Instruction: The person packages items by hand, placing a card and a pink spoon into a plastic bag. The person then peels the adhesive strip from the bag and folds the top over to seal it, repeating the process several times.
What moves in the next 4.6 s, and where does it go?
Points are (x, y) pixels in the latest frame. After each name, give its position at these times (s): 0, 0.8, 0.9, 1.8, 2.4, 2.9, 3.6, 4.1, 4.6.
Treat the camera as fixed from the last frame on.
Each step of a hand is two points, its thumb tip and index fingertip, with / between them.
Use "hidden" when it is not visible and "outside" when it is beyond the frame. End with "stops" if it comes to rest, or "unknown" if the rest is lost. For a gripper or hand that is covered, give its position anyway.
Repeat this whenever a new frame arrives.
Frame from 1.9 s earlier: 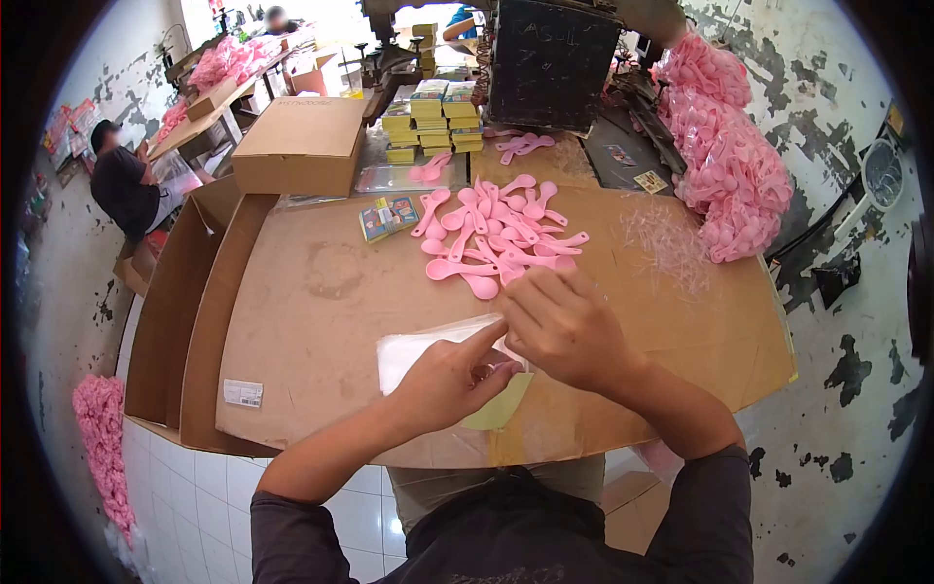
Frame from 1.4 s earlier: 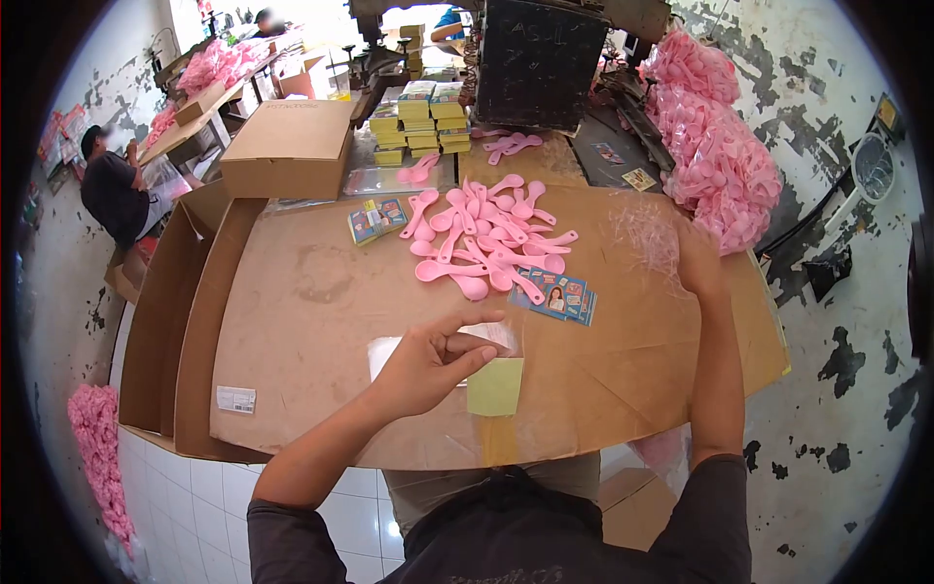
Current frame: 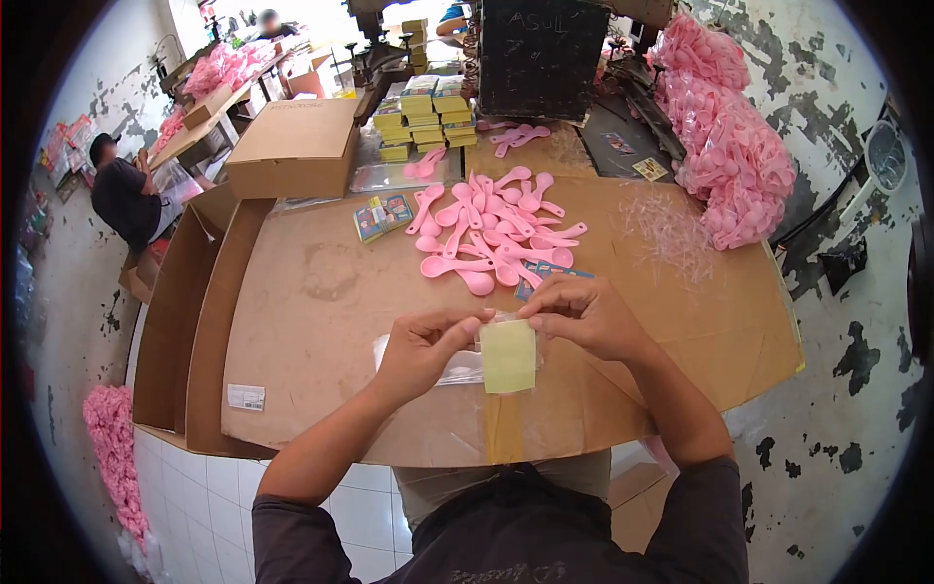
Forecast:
clear plastic bag: (509, 353) (455, 301) (339, 235) hidden hidden hidden hidden hidden hidden
printed card with yellow back: (508, 358) (455, 304) (333, 232) hidden hidden hidden hidden hidden hidden
pink plastic spoon: hidden (485, 348) (373, 261) hidden hidden hidden hidden hidden hidden
clear plastic bag: (452, 362) (452, 362) (452, 362) (459, 349) (461, 334) (463, 344) (464, 345) (480, 363) (471, 355)
printed card with yellow back: (537, 277) (537, 277) (537, 277) (503, 363) (509, 299) (507, 311) (509, 299) (494, 336) (457, 343)
left hand: (473, 327)/(488, 314) (437, 306)/(442, 288) (312, 252)/(325, 224) (458, 323)/(452, 312) (472, 325)/(471, 303) (477, 337)/(477, 299) (478, 337)/(477, 294) (491, 361)/(494, 313) (485, 346)/(484, 300)
right hand: (535, 323)/(523, 315) (541, 288)/(528, 265) (565, 272)/(561, 249) (523, 357)/(510, 350) (543, 299)/(536, 281) (545, 300)/(538, 285) (546, 300)/(543, 284) (517, 323)/(519, 305) (513, 329)/(510, 318)

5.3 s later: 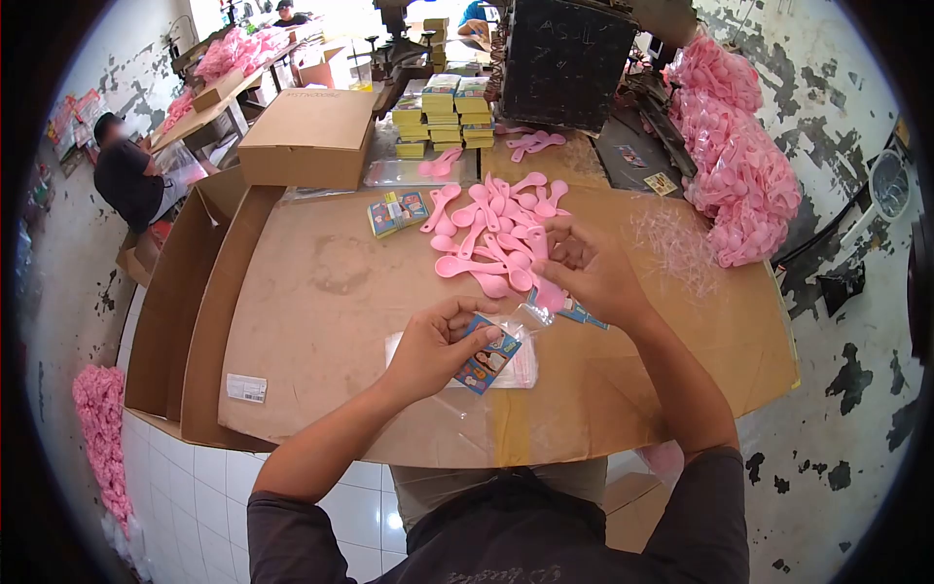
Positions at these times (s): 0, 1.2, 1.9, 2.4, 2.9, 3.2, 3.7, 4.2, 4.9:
clear plastic bag: (485, 361) (524, 338) (505, 368) (512, 378) (492, 367) (505, 363) (519, 351) (520, 355) (522, 359)
printed card with yellow back: (485, 356) hidden (503, 377) (508, 389) (490, 371) (505, 367) (519, 352) (519, 356) (522, 360)
pink plastic spoon: (552, 285) (534, 339) hidden hidden (490, 408) (509, 367) (517, 349) (522, 366) (525, 379)
left hand: (494, 331)/(497, 312) (502, 350)/(511, 300) (506, 336)/(512, 306) (519, 355)/(517, 303) (493, 320)/(488, 286) (498, 321)/(498, 300) (496, 324)/(506, 309) (495, 336)/(510, 320) (498, 333)/(513, 323)
right hand: (540, 269)/(539, 231) (558, 322)/(552, 311) (537, 318)/(543, 305) (533, 310)/(537, 293) (714, 249)/(709, 222) (573, 328)/(565, 297) (539, 328)/(530, 311) (546, 326)/(536, 318) (542, 329)/(532, 323)

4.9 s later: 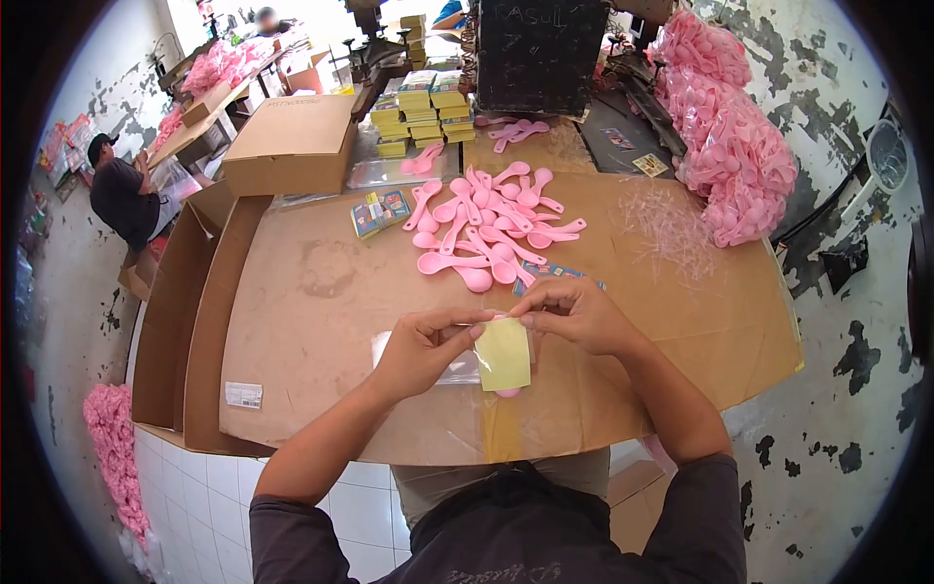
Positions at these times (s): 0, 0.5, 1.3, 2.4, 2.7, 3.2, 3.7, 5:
clear plastic bag: (504, 353) (495, 332) hidden hidden hidden hidden hidden hidden
printed card with yellow back: (504, 355) (497, 332) hidden hidden hidden hidden hidden hidden
clear plastic bag: (455, 365) (455, 365) (455, 365) (449, 345) (442, 324) (474, 349) (453, 364) (460, 370)
printed card with yellow back: (546, 274) (546, 274) (552, 281) (504, 357) (524, 290) (503, 331) (461, 357) (461, 368)
left hand: (477, 329)/(493, 317) (462, 307)/(469, 279) (460, 328)/(457, 304) (436, 300)/(438, 292) (444, 309)/(441, 286) (482, 346)/(482, 308) (477, 339)/(483, 308) (481, 342)/(487, 321)
right hand: (523, 322)/(513, 316) (520, 337)/(507, 313) (570, 279)/(574, 263) (528, 348)/(517, 341) (545, 293)/(541, 270) (526, 320)/(522, 294) (525, 271)/(527, 267) (540, 309)/(524, 300)

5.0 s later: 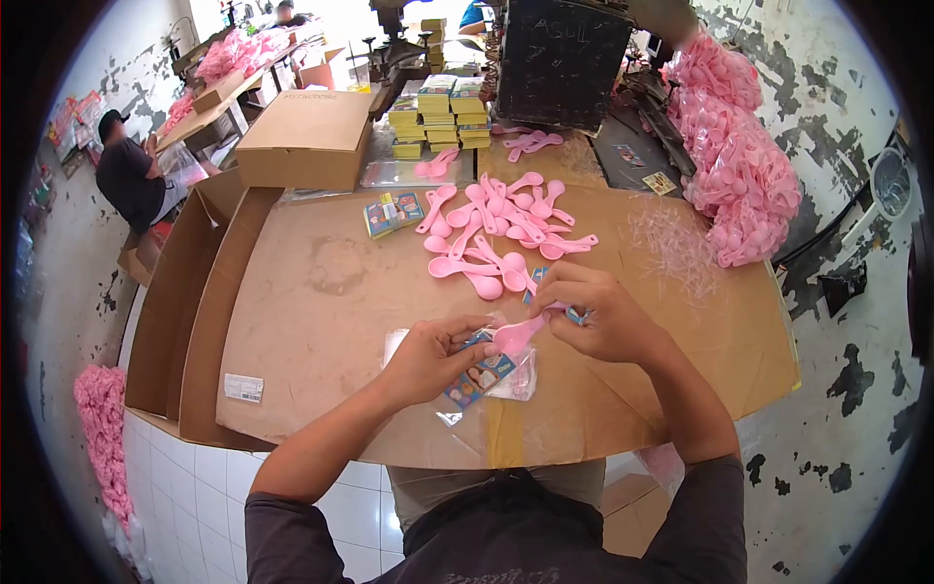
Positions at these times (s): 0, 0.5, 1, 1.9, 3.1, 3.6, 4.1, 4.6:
clear plastic bag: (480, 374) (476, 394) (529, 335) (516, 388) (518, 350) (516, 357) stops
printed card with yellow back: (476, 372) (463, 410) (479, 408) (512, 402) (521, 356) (515, 363) stops
pink plastic spoon: (525, 330) (493, 374) (533, 339) hidden (504, 331) stops
left hand: (494, 348)/(499, 327) (492, 363)/(511, 335) (513, 381)/(517, 308) (519, 359)/(529, 304) (498, 320)/(506, 309) (498, 321)/(509, 308) (493, 325)/(505, 311) (496, 328)/(506, 316)
right hand: (554, 319)/(539, 309) (536, 334)/(498, 305) (558, 312)/(545, 301) (549, 296)/(551, 285) (533, 325)/(523, 305) (541, 317)/(533, 309) (543, 317)/(531, 310) (541, 327)/(530, 319)

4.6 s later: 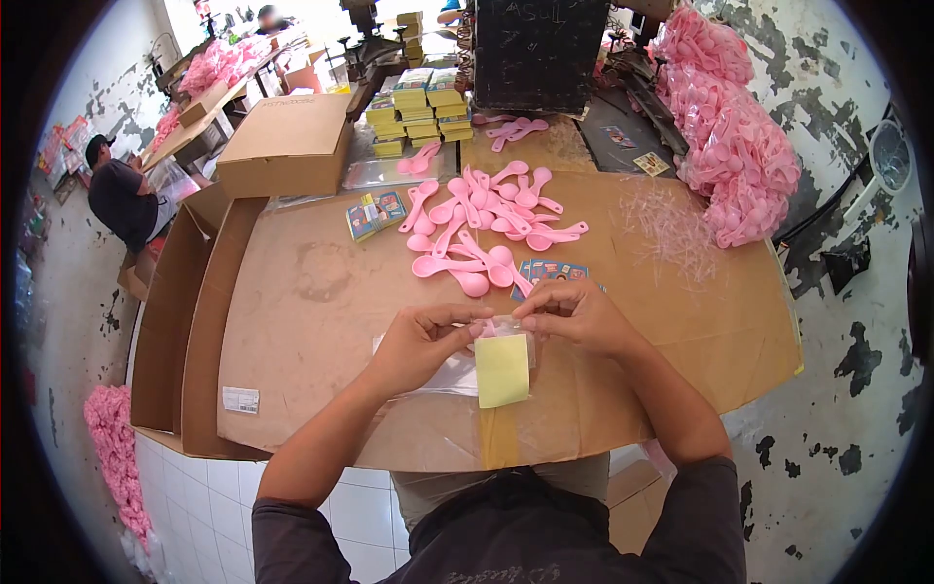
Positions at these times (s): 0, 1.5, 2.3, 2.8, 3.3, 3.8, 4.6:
clear plastic bag: (450, 371) (460, 359) (457, 332) (461, 348) (471, 369) (464, 361) (475, 375)
printed card with yellow back: (550, 274) (562, 272) (528, 292) (516, 320) (477, 357) (466, 353) (478, 367)
pink plastic spoon: (487, 263) (487, 263) (487, 263) (487, 263) (487, 263) (476, 255) (490, 335)
left hand: (480, 329)/(491, 315) (462, 336)/(456, 316) (464, 313)/(458, 306) (477, 334)/(470, 288) (486, 349)/(485, 305) (477, 335)/(477, 301) (488, 341)/(499, 317)
right hand: (527, 324)/(516, 317) (569, 280)/(573, 263) (535, 293)/(536, 270) (530, 317)/(521, 285) (509, 337)/(504, 318) (480, 263)/(475, 236) (512, 311)/(505, 271)

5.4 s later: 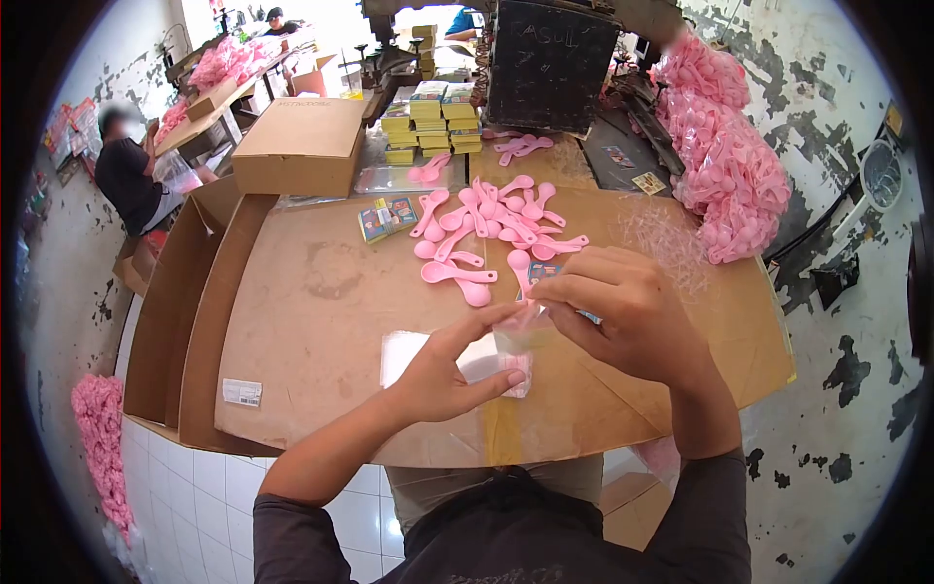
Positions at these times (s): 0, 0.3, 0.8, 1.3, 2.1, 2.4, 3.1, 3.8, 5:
clear plastic bag: (515, 333) (515, 351) (508, 366) (505, 371) (508, 358) (516, 346) (518, 355) (510, 341) hidden
printed card with yellow back: (514, 339) (516, 360) (510, 375) (505, 381) (508, 361) (516, 346) (518, 354) (511, 338) hidden
pink plastic spoon: (521, 321) (513, 353) (499, 403) (492, 406) (505, 390) (514, 376) (513, 391) (512, 377) hidden
left hand: (515, 375)/(520, 308) (501, 342)/(515, 314) (498, 336)/(504, 303) (504, 350)/(510, 310) (491, 319)/(495, 295) (491, 322)/(498, 308) (483, 328)/(496, 313) (479, 314)/(487, 295) (478, 339)/(474, 327)
right hand: (553, 315)/(544, 298) (544, 313)/(533, 296) (519, 316)/(517, 301) (557, 278)/(557, 269) (535, 342)/(521, 320) (535, 319)/(523, 308) (548, 322)/(533, 315) (536, 343)/(524, 320) (589, 275)/(591, 263)

